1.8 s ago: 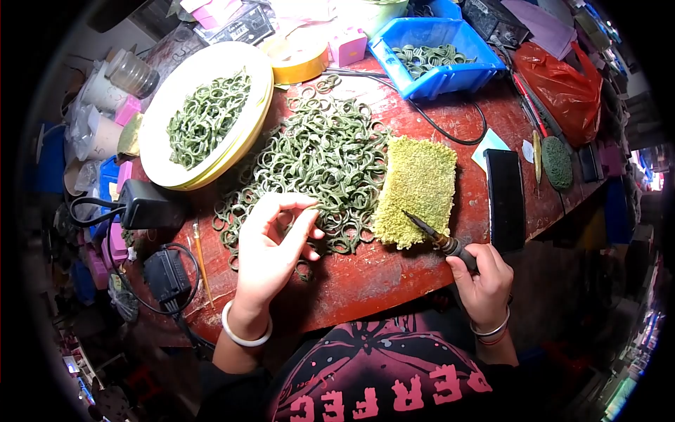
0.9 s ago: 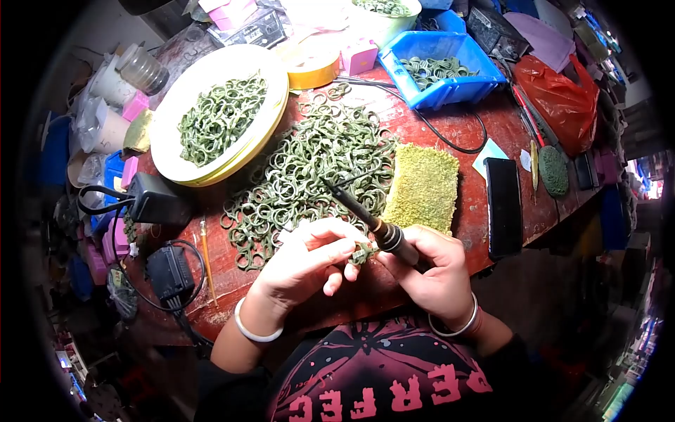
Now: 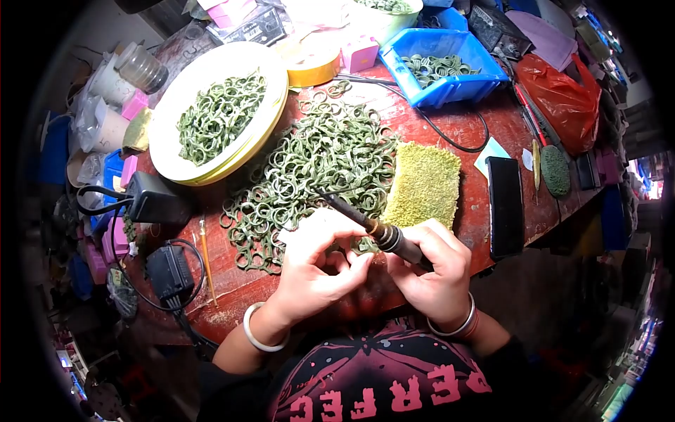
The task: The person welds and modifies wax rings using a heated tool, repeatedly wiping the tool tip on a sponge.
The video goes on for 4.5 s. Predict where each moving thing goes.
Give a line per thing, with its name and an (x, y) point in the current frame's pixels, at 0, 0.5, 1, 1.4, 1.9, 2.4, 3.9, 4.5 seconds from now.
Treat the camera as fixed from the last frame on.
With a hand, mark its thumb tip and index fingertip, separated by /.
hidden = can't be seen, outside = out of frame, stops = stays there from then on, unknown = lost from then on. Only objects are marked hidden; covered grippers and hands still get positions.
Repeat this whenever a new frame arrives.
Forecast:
soldering iron: (384, 235) (380, 239) (384, 236) (395, 228) (386, 244) (395, 229) (389, 227) (406, 227)
left hand: (363, 259)/(360, 236) (371, 261)/(364, 243) (373, 264)/(371, 239) (370, 259)/(375, 231) (363, 257)/(368, 237) (370, 262)/(380, 238) (367, 252)/(370, 236) (370, 255)/(375, 223)
right hand: (395, 252)/(394, 236) (398, 251)/(396, 234) (395, 256)/(394, 241) (390, 250)/(394, 238) (399, 255)/(396, 243) (382, 252)/(388, 235) (388, 253)/(396, 244) (397, 251)/(406, 244)

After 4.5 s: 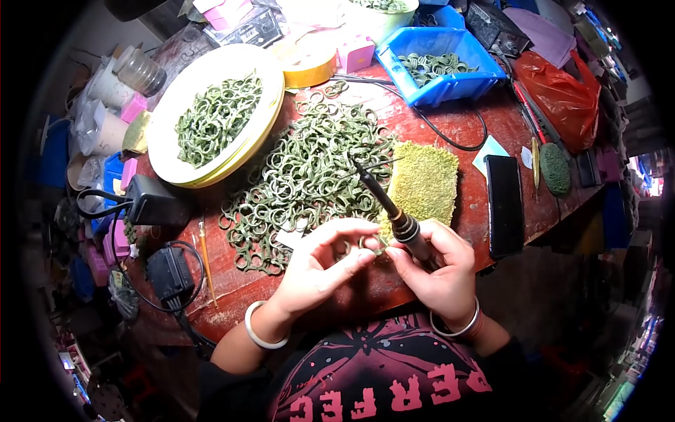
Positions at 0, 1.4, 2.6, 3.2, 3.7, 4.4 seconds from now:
soldering iron: (403, 227) (424, 264) (445, 250) (426, 268) (425, 268) (390, 274)
green wax ring: (372, 244) (368, 254) (371, 257) (372, 258) (371, 258) (383, 253)
left hand: (367, 255)/(372, 224) (357, 233)/(365, 240) (359, 235)/(370, 238) (362, 239)/(371, 242) (362, 240)/(371, 241) (367, 252)/(379, 243)
right hand: (394, 251)/(403, 244) (420, 276)/(439, 265) (441, 262)/(462, 257) (421, 279)/(442, 271) (421, 281)/(442, 271) (405, 273)/(401, 257)

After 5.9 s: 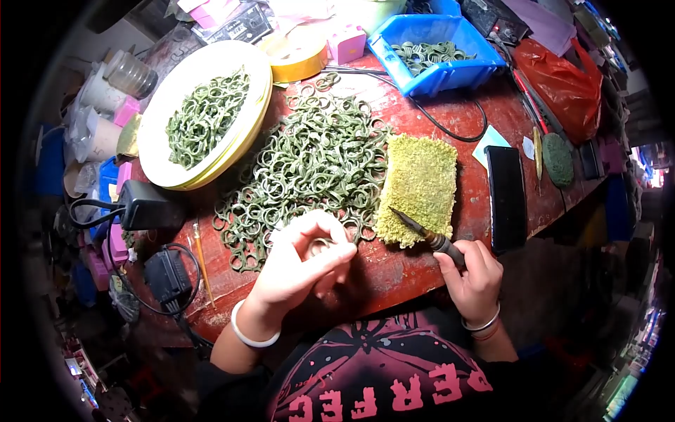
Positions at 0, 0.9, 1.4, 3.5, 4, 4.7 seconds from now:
soldering iron: (438, 243) (441, 243) (446, 250) (422, 264) (389, 272) (412, 266)
green wax ring: hidden (358, 231) (369, 258) (363, 253) (373, 252) (362, 261)
left hand: (346, 253)/(339, 247) (345, 235)/(340, 227) (355, 245)/(373, 241) (349, 237)/(370, 240) (356, 243)/(372, 229) (348, 249)/(362, 238)
right hand: (436, 254)/(454, 249) (438, 255)/(455, 250) (440, 262)/(460, 255) (418, 275)/(437, 266) (391, 279)/(402, 262) (412, 280)/(424, 254)

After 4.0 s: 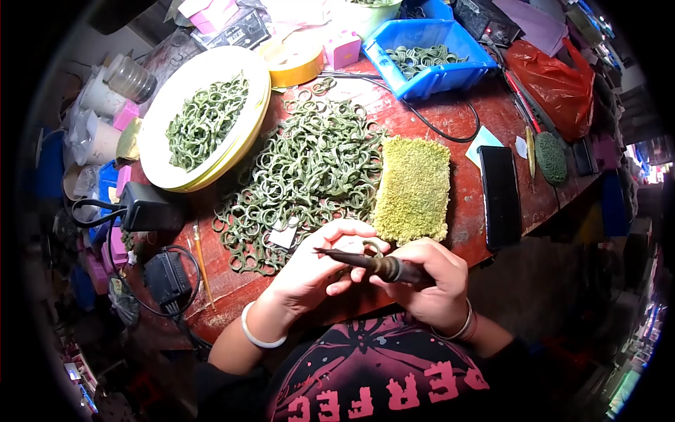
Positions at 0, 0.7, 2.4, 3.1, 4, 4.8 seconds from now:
soldering iron: (386, 268) (408, 262) hidden (431, 261) hidden (448, 248)
green wax ring: (370, 249) (360, 258) (364, 258) (361, 256) stops
left hand: (353, 241)/(368, 227) (346, 247)/(359, 236) stops
right hand: (388, 276)/(398, 258) (409, 276)/(420, 250) unknown

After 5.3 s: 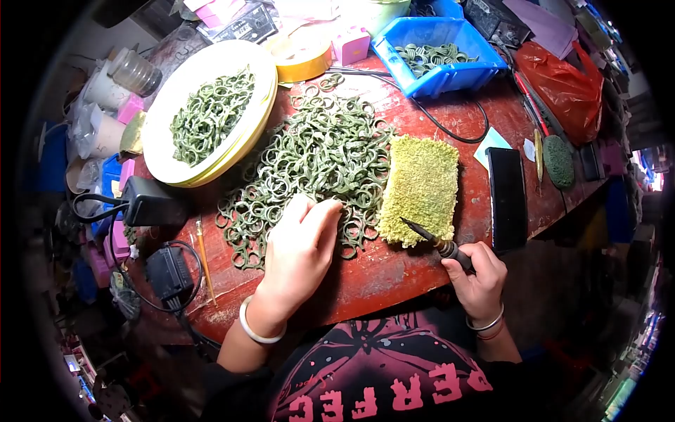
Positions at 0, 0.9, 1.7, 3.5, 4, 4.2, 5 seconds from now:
soldering iron: (445, 248) (396, 225) (449, 243) (417, 261) (440, 255) (403, 268) (422, 264)
green wax ring: hidden (376, 249) (359, 249) (359, 250) (371, 250) (380, 252) (367, 254)
left hand: (332, 218)/(337, 206) (364, 258)/(364, 252) (345, 237)/(365, 239) (344, 234)/(364, 237) (355, 239)/(370, 234) (367, 254)/(379, 235) (354, 243)/(370, 237)
right hand: (439, 260)/(460, 257) (386, 249)/(396, 228) (441, 260)/(459, 242) (412, 274)/(432, 263) (421, 271)/(440, 259) (399, 275)/(406, 255) (416, 278)/(429, 251)

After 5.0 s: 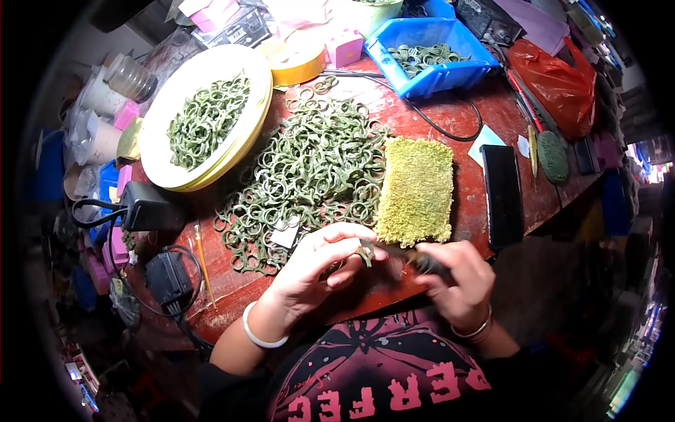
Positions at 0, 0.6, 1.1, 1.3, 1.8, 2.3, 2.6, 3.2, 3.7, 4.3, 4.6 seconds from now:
soldering iron: (420, 262) (424, 261) (422, 261) (422, 260) (426, 261) (432, 261) (424, 261) (424, 261) (447, 240) (423, 262) (422, 263)
right hand: (414, 275)/(426, 248) (421, 272)/(439, 261) (418, 274)/(436, 261) (418, 273)/(436, 261) (420, 274)/(439, 261) (427, 272)/(446, 261) (419, 274)/(439, 263) (419, 274)/(438, 263) (444, 254)/(465, 250) (418, 275)/(437, 263) (417, 275)/(437, 263)

